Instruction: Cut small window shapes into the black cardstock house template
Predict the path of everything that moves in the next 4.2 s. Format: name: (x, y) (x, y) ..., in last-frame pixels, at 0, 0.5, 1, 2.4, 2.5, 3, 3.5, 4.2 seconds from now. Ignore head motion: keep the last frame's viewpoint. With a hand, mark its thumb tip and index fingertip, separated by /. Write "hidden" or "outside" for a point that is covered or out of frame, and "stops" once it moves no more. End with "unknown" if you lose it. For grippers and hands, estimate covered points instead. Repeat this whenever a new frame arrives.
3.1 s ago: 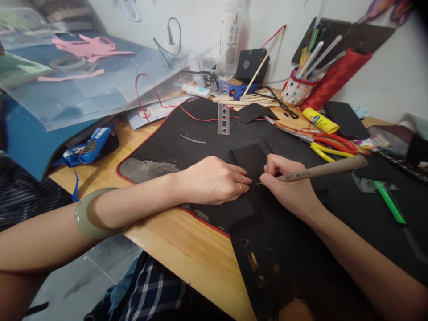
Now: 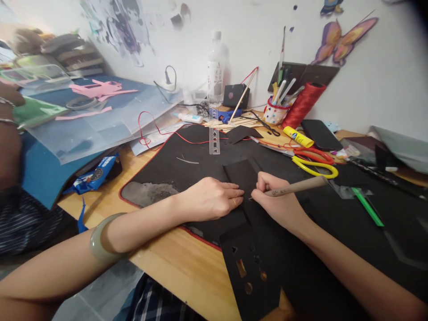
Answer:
craft knife with a beige handle: (289, 189) (286, 187) (288, 190) (368, 142) (305, 164) (295, 186) (296, 185) (299, 186)
black cardstock house template: (259, 221) (258, 220) (257, 220) (273, 191) (270, 192) (278, 193) (276, 192) (274, 191)
left hand: (236, 204)/(244, 201) (236, 203)/(243, 200) (236, 204)/(242, 200) (252, 215)/(253, 206) (254, 221)/(256, 205) (251, 227)/(257, 208) (255, 229)/(258, 208) (255, 227)/(259, 208)
right hand: (257, 192)/(268, 194) (255, 190)/(266, 193) (256, 191)/(268, 194) (281, 150)/(299, 159) (257, 167)/(274, 174) (257, 186)/(270, 190) (254, 185)/(268, 189) (259, 189)/(269, 189)

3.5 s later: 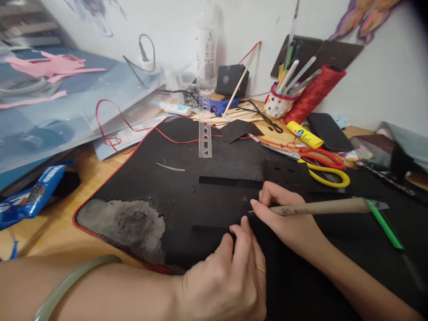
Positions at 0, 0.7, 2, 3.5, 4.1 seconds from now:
craft knife with a beige handle: (311, 209) (316, 210) (305, 196) (317, 222) (316, 223)
black cardstock house template: (284, 216) (281, 215) (286, 217) (293, 277) (288, 274)
left hand: (256, 271)/(259, 236) (258, 268)/(262, 236) (258, 273)/(261, 237) (247, 256)/(244, 246) (245, 255)/(252, 242)
right hand: (255, 201)/(272, 210) (260, 207)/(275, 211) (258, 204)/(275, 210) (261, 215)/(279, 225) (259, 213)/(276, 222)

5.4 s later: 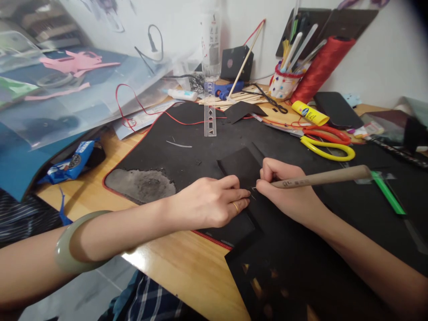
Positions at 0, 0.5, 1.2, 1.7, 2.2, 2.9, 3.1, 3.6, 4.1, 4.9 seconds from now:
craft knife with a beige handle: (312, 180) (315, 179) (317, 177) (314, 177) (324, 166) (322, 166) (322, 165) (305, 167) (344, 159) hidden
black cardstock house template: (281, 225) (280, 225) (281, 227) (283, 229) (285, 232) (287, 233) (289, 234) (287, 233) (296, 232) (301, 142)
left hand: (246, 205)/(251, 202) (245, 205)/(250, 201) (245, 205)/(250, 201) (245, 205)/(251, 200) (258, 205)/(255, 193) (255, 194)/(259, 192) (252, 191)/(257, 190) (256, 205)/(258, 203) unknown
right hand: (263, 182)/(276, 184) (263, 183)/(278, 186) (266, 186)/(281, 187) (265, 186)/(281, 188) (273, 172)/(292, 178) (275, 172)/(291, 177) (274, 172)/(290, 177) (263, 167)/(275, 179) (299, 148)/(298, 169) unknown

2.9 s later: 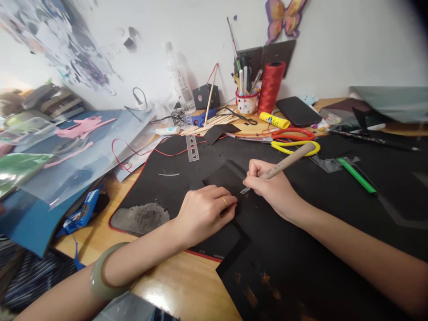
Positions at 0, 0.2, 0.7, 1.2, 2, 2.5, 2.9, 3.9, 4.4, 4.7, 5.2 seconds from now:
craft knife with a beige handle: (279, 168) (279, 167) (267, 171) (288, 160) outside outside outside hidden hidden hidden (265, 152)
black cardstock house template: (266, 234) (266, 234) (265, 234) (268, 231) (249, 155) (243, 157) (249, 155) (252, 157) (242, 159) (242, 161) (238, 160)
left hand: (234, 204)/(239, 201) (230, 202)/(236, 200) (236, 214)/(239, 211) unknown
right hand: (247, 181)/(259, 182) (246, 181)/(257, 183) (235, 179)/(248, 187) (253, 159)/(261, 175) outside/(418, 32) (320, 90)/(318, 110) (331, 84)/(335, 109) unknown

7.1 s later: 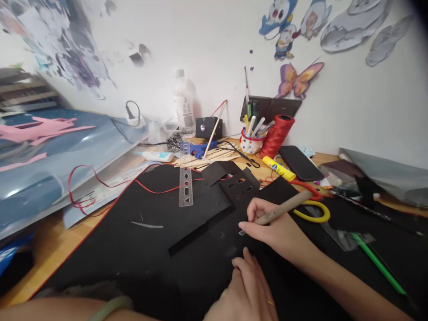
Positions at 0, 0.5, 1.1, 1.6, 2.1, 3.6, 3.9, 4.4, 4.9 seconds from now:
craft knife with a beige handle: (276, 213) (282, 214) (286, 217) (283, 217) (287, 223) (297, 228) (298, 227) (279, 213) (261, 217)
black cardstock house template: (249, 223) (248, 224) (266, 234) (266, 234) (263, 233) (262, 232) (262, 233) (264, 235) (243, 270)
left hand: (250, 286)/(255, 269) (257, 280)/(257, 264) (258, 295)/(254, 270) (263, 295)/(257, 272) (259, 296)/(256, 271) (258, 297)/(258, 268) (259, 299)/(259, 269) (265, 304)/(264, 268) (233, 273)/(233, 264)
right hand: (241, 224)/(255, 226) (241, 221)/(263, 227) (247, 226)/(263, 230) (246, 228)/(260, 233) (246, 228)/(260, 234) (255, 233)/(269, 238) (254, 233)/(267, 236) (248, 230)/(261, 233) (240, 242)/(255, 243)

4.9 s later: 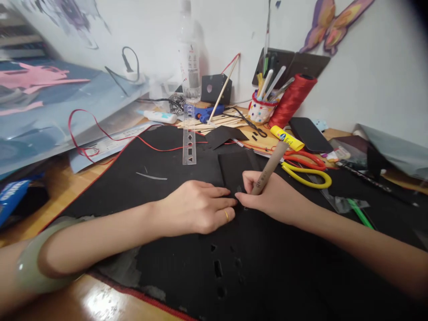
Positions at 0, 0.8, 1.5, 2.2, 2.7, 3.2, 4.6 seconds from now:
craft knife with a beige handle: (266, 174) (303, 181) (300, 191) (296, 185) (296, 186) (298, 186) (302, 203)
left hand: (233, 216)/(233, 212) (225, 222)/(246, 216) (224, 224)/(243, 216) (224, 226)/(243, 216) (223, 227)/(243, 215) (222, 227)/(243, 216) (232, 230)/(245, 210)
right hand: (241, 195)/(257, 195) (250, 194)/(266, 198) (248, 199)/(262, 204) (249, 202)/(262, 201) (250, 202)/(262, 201) (251, 201)/(264, 200) (254, 202)/(268, 208)

